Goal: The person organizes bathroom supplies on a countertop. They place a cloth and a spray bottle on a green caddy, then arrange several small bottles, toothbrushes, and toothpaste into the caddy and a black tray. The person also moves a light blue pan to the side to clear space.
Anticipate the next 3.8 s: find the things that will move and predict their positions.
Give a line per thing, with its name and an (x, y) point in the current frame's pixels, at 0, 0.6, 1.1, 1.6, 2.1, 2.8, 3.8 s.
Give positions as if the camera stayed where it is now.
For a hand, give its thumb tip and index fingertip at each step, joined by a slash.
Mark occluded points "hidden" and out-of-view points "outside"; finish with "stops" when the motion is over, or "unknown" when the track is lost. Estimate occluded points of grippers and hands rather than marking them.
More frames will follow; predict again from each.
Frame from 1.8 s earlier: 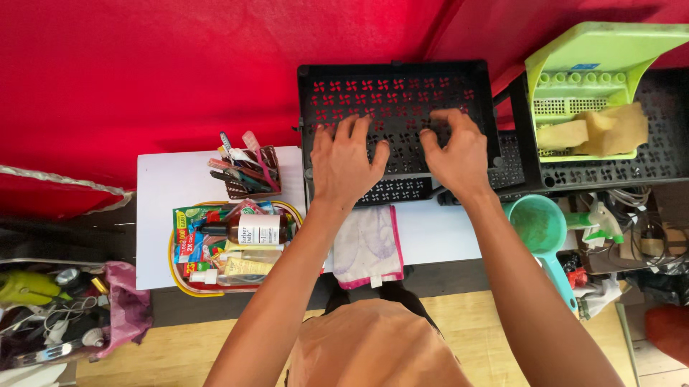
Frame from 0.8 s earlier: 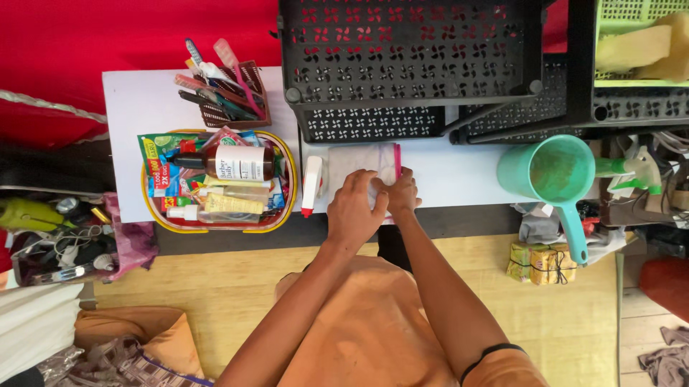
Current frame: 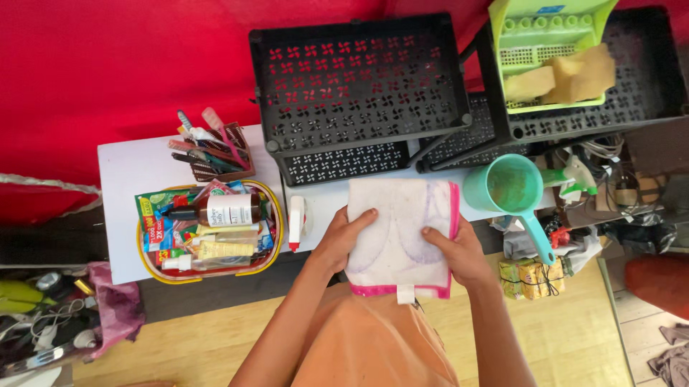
white cloth with pink trim: (401, 236) (416, 233) (553, 241) (636, 229) outside outside outside
left hand: (376, 211)/(379, 205) (387, 205)/(396, 196) (480, 206)/(486, 200) (561, 197)/(546, 191) (641, 177)/(601, 129) (645, 148)/(618, 100) (629, 160)/(651, 79)
right hand: (422, 228)/(425, 202) (429, 207)/(450, 162) (549, 213)/(557, 177) (599, 220)/(594, 199) (684, 169)/(682, 155) (684, 119)/(687, 107) (647, 161)/outside

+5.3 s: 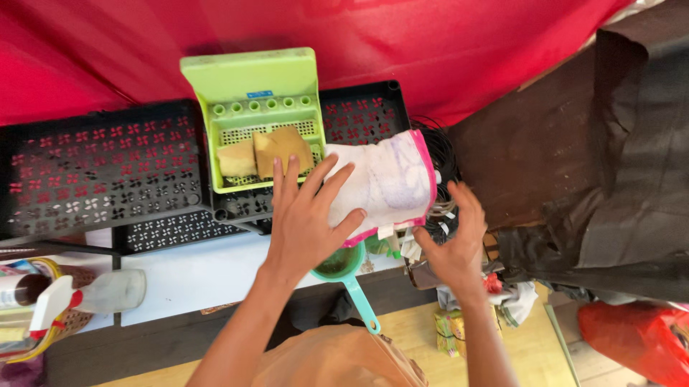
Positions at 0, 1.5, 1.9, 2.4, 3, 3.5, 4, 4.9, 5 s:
green spray bottle: (385, 246) (393, 286) (359, 230) (377, 101) (382, 102) (383, 94) stops
left hand: (360, 212)/(347, 170) (386, 269)/(386, 252) (340, 209)/(342, 188) (360, 60)/(358, 49) (363, 66)/(359, 53) (344, 79)/(332, 50) (222, 179)/(206, 150) (315, 274)/(306, 253) (313, 278)/(302, 258)
right hand: (420, 230)/(453, 188) (427, 305)/(434, 283) (393, 254)/(411, 217) (415, 66)/(427, 38) (410, 58)/(426, 15) (407, 76)/(456, 12) (382, 152)/(407, 115) (363, 252)/(369, 240) (360, 254)/(365, 243)

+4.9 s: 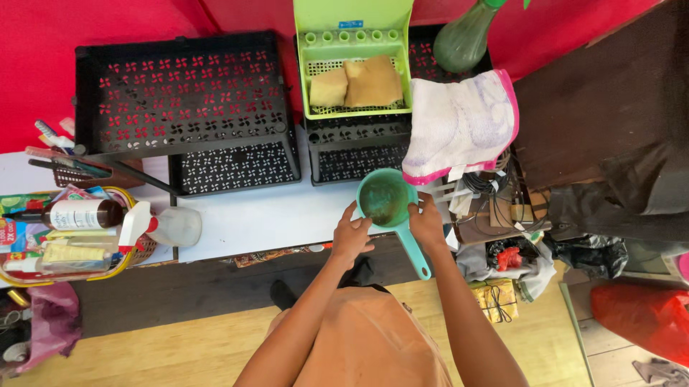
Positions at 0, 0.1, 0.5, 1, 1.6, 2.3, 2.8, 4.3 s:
light blue plastic pan with handle: (386, 201) (384, 203) (360, 182) (350, 163) (339, 158) (319, 138) stops
clear spray bottle with white and red trigger: (169, 227) (169, 227) (169, 227) (169, 227) (169, 227) (169, 227) (169, 227) (181, 174)
left hand: (369, 220)/(356, 201) (368, 223)/(355, 205) (338, 204)/(327, 186) (336, 182)/(326, 162) (338, 181)/(323, 164) (285, 213)/(286, 203) (159, 243)/(152, 232) (183, 199)/(179, 180)
right hand: (413, 205)/(419, 195) (411, 206)/(416, 197) (388, 193)/(393, 182) (372, 162)/(378, 153) (358, 150)/(363, 146) (347, 196)/(352, 180) (221, 230)/(226, 212) (193, 202)/(190, 173)

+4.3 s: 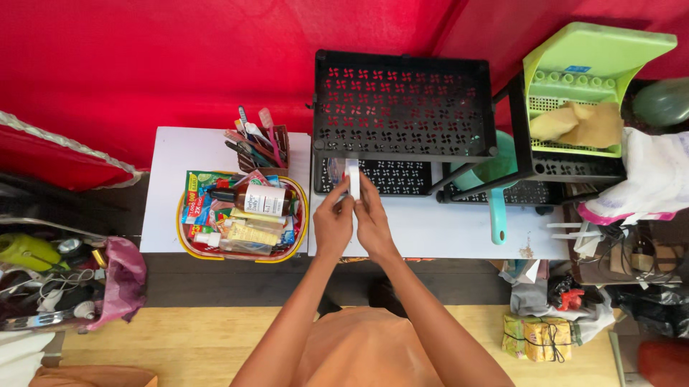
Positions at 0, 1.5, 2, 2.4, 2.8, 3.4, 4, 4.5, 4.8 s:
brown bottle with white label: (261, 200) (261, 200) (261, 200) (259, 207) (264, 204) (261, 200) (305, 214) (386, 227) (402, 230)
left hand: (350, 199)/(348, 179) (328, 210)/(318, 192) (278, 235)/(261, 222) (252, 218)/(233, 208) (257, 210)/(251, 204) (254, 209)/(240, 197) (314, 218)/(292, 198) (396, 235)/(369, 208) (411, 236)/(384, 209)
right hand: (358, 204)/(360, 174) (359, 201)/(369, 176) (320, 236)/(324, 205) (280, 229)/(283, 190) (278, 223)/(277, 188) (272, 221)/(276, 189) (311, 244)/(325, 212) (402, 236)/(400, 221) (419, 231)/(415, 216)

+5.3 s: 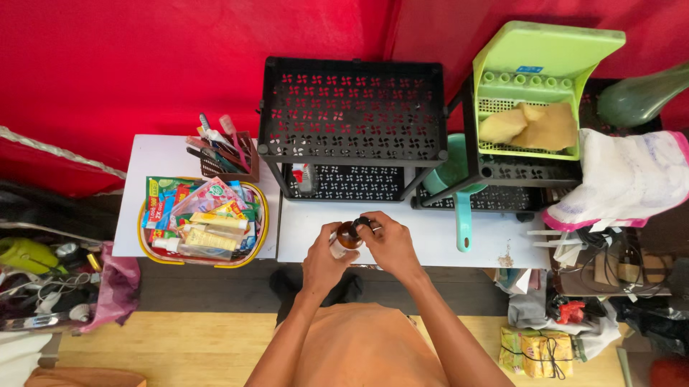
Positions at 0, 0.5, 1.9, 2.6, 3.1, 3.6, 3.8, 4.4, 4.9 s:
brown bottle with white label: (348, 238) (347, 190) (323, 185) stops
yellow tube with white cap: (217, 220) (217, 220) (217, 220) (217, 220) (232, 217) (283, 183) (342, 181) (484, 142) (483, 153)
pale yellow tube: (211, 240) (211, 240) (211, 240) (223, 239) (245, 227) (351, 207) (408, 198) (557, 183) (547, 177)
left hand: (357, 254)/(340, 227) (337, 219)/(334, 194) (240, 252)/(229, 240) (216, 236)/(204, 230) (222, 217)/(222, 221) (253, 191)/(255, 195) (308, 186)/(310, 187) (448, 143)/(442, 144) (474, 139)/(468, 135)
right hand: (360, 228)/(363, 216) (354, 199)/(359, 190) (263, 242)/(262, 227) (240, 252)/(244, 240) (257, 242)/(268, 230) (351, 217)/(358, 205) (403, 208)/(412, 194) (545, 193)/(550, 178) (539, 187)/(543, 171)

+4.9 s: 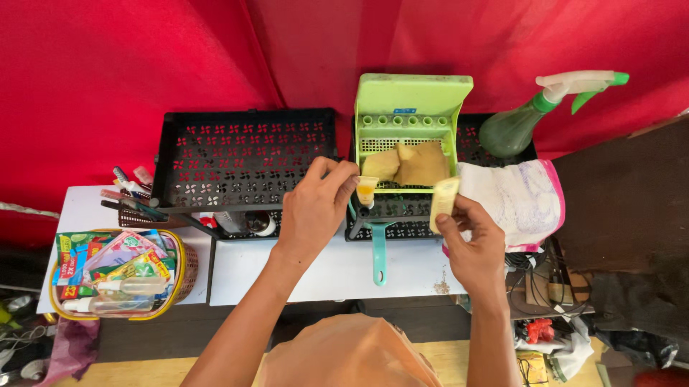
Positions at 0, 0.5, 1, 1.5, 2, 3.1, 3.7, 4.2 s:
yellow tube with white cap: (366, 190) (371, 191) (378, 197) stops
pale yellow tube: (444, 204) (403, 203) (399, 199) (411, 205) stops
small clear mist bottle: (112, 305) (112, 305) (112, 305) (112, 305) (112, 305) (113, 310) (110, 277) (192, 269)
small frosted mist bottle: (136, 286) (136, 286) (136, 286) (136, 286) hidden (154, 286) (193, 258) (262, 254)
left hand: (356, 178)/(352, 174) (361, 179)/(357, 176) (345, 188)/(339, 175) (265, 230)/(255, 209) (145, 289)/(141, 279) (106, 305)/(106, 292) (121, 264)/(122, 254) (203, 247)/(207, 238)
right hand: (439, 214)/(443, 198) (418, 210)/(415, 200) (413, 210)/(411, 193) (309, 243)/(313, 213) (178, 301)/(182, 282) (169, 293)/(174, 278) (201, 266)/(211, 243) (268, 263)/(277, 241)

